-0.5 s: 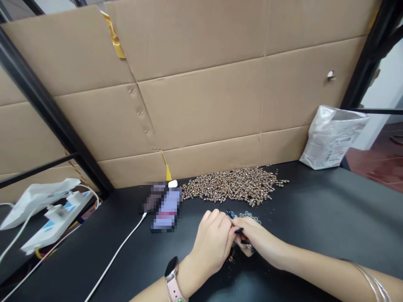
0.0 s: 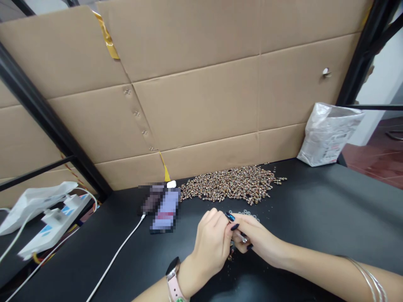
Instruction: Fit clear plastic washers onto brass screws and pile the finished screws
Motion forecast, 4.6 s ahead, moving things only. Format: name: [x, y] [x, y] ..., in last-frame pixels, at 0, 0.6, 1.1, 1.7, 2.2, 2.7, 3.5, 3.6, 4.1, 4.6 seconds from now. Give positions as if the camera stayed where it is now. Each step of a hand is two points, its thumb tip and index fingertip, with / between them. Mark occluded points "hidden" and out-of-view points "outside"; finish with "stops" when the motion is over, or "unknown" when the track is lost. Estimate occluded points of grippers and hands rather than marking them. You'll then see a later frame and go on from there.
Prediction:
brass screw: hidden hidden hidden hidden [228, 215] [228, 215] [229, 214] [230, 212] [234, 199] hidden
left hand: [230, 225]/[231, 236] [237, 232]/[234, 237] [234, 228]/[232, 235] [227, 222]/[230, 234] [230, 220]/[233, 226] [227, 217]/[232, 228] [221, 215]/[226, 222] [220, 212]/[220, 224] [215, 221]/[215, 219] [217, 216]/[218, 216]
right hand: [229, 217]/[236, 232] [228, 220]/[235, 236] [232, 218]/[237, 234] [235, 222]/[228, 230] [234, 211]/[233, 224] [234, 217]/[229, 229] [235, 210]/[235, 221] [235, 214]/[239, 222] [238, 197]/[236, 198] [237, 194]/[235, 197]

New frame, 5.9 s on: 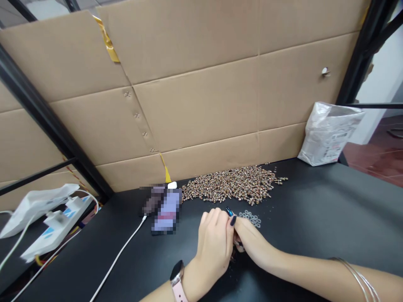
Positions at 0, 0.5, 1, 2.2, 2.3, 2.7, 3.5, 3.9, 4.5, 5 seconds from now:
brass screw: hidden [229, 212] [242, 198] hidden hidden hidden hidden hidden hidden hidden
brass screw: hidden hidden hidden hidden hidden hidden [231, 216] [231, 215] [237, 214] [233, 201]
left hand: [227, 221]/[230, 230] [216, 211]/[218, 223] [215, 212]/[211, 224] [229, 221]/[230, 233] [229, 221]/[230, 232] [228, 220]/[230, 232] [231, 222]/[234, 230] [228, 220]/[232, 230] [218, 219]/[214, 231] [219, 215]/[216, 224]
right hand: [229, 213]/[235, 233] [234, 215]/[237, 224] [247, 198]/[243, 199] [229, 218]/[240, 231] [229, 218]/[239, 231] [229, 220]/[239, 233] [232, 215]/[239, 230] [232, 215]/[239, 229] [242, 212]/[243, 211] [237, 200]/[236, 203]

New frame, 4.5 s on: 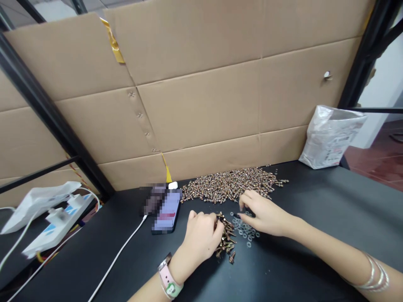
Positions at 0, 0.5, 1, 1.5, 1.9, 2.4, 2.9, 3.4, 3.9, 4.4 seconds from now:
brass screw: [237, 215] [233, 202] hidden hidden hidden hidden hidden hidden hidden hidden
brass screw: hidden hidden hidden hidden [231, 218] [231, 219] [239, 205] hidden hidden hidden
left hand: [218, 219]/[215, 231] [220, 215]/[217, 225] [226, 218]/[228, 228] [229, 221]/[232, 235] [228, 220]/[231, 232] [226, 218]/[231, 230] [219, 222]/[215, 228] [218, 222]/[217, 225] [222, 214]/[223, 224] [222, 218]/[227, 225]
right hand: [243, 213]/[244, 211] [238, 201]/[237, 204] [237, 202]/[238, 220] [233, 215]/[238, 232] [233, 214]/[236, 229] [233, 215]/[236, 229] [243, 206]/[240, 206] [235, 197]/[233, 199] [236, 212]/[232, 214] [235, 206]/[235, 216]

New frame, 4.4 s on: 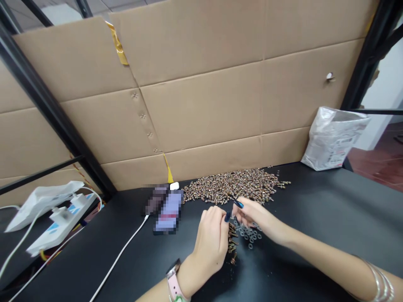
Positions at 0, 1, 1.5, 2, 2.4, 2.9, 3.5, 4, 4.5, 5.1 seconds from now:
brass screw: [230, 216] hidden hidden [233, 220] [236, 222] [256, 202] hidden hidden hidden hidden
brass screw: hidden hidden hidden hidden hidden hidden hidden [227, 222] [232, 222] [236, 223]
left hand: [224, 219]/[228, 226] [231, 226]/[233, 232] [230, 228]/[234, 232] [226, 226]/[233, 228] [222, 220]/[219, 232] [221, 220]/[219, 228] [222, 222]/[220, 230] [226, 224]/[225, 230] [235, 225]/[233, 233] [235, 228]/[235, 240]
right hand: [237, 207]/[237, 217] [232, 220]/[241, 237] [233, 218]/[240, 233] [234, 221]/[236, 234] [242, 220]/[239, 220] [263, 203]/[258, 203] [265, 206]/[258, 206] [257, 207]/[248, 207] [237, 222]/[238, 221] [235, 217]/[243, 232]

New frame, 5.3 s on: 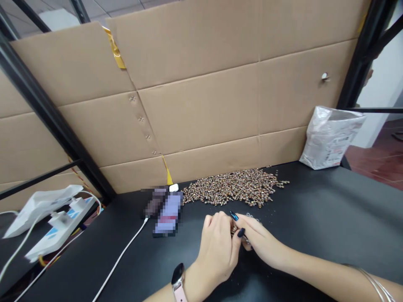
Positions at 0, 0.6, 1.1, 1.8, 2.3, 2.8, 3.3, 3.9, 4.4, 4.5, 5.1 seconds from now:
brass screw: [234, 227] [233, 215] [254, 203] hidden hidden hidden hidden hidden hidden hidden hidden
brass screw: hidden hidden hidden [233, 223] [233, 221] [233, 220] [249, 200] hidden hidden hidden hidden
brass screw: hidden hidden hidden hidden hidden hidden hidden [230, 221] [234, 221] [234, 222] [239, 222]
left hand: [236, 231]/[235, 235] [220, 214]/[222, 230] [220, 222]/[216, 228] [230, 225]/[231, 237] [232, 226]/[234, 239] [225, 222]/[230, 235] [221, 226]/[217, 235] [229, 221]/[227, 231] [232, 227]/[235, 236] [234, 227]/[236, 238] [230, 231]/[236, 231]
right hand: [235, 217]/[239, 234] [237, 221]/[241, 230] [260, 203]/[256, 204] [244, 224]/[241, 223] [232, 218]/[242, 236] [236, 218]/[240, 233] [253, 203]/[250, 203] [244, 216]/[242, 219] [233, 214]/[240, 234] [230, 222]/[240, 237] [235, 220]/[239, 232]

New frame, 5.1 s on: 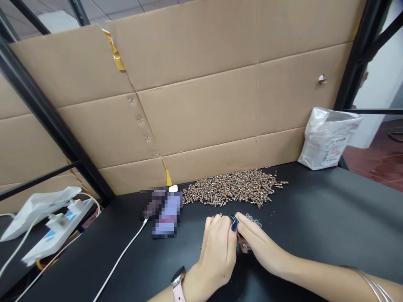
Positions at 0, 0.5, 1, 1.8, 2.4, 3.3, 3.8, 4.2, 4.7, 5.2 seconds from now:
brass screw: [239, 223] [243, 223] [255, 203] hidden hidden hidden hidden hidden hidden hidden
brass screw: hidden hidden hidden [234, 223] [232, 223] [230, 220] [231, 218] [252, 202] hidden hidden
left hand: [230, 231]/[236, 231] [219, 219]/[217, 234] [220, 224]/[218, 231] [233, 226]/[234, 235] [232, 226]/[232, 236] [224, 221]/[227, 235] [226, 222]/[228, 235] [221, 228]/[218, 238] [228, 226]/[222, 237] [235, 230]/[233, 237]
right hand: [235, 221]/[239, 233] [250, 222]/[247, 219] [265, 204]/[262, 206] [241, 219]/[246, 224] [234, 221]/[242, 235] [236, 218]/[243, 229] [238, 218]/[242, 226] [258, 204]/[253, 203] [248, 207]/[242, 206] [233, 221]/[242, 232]

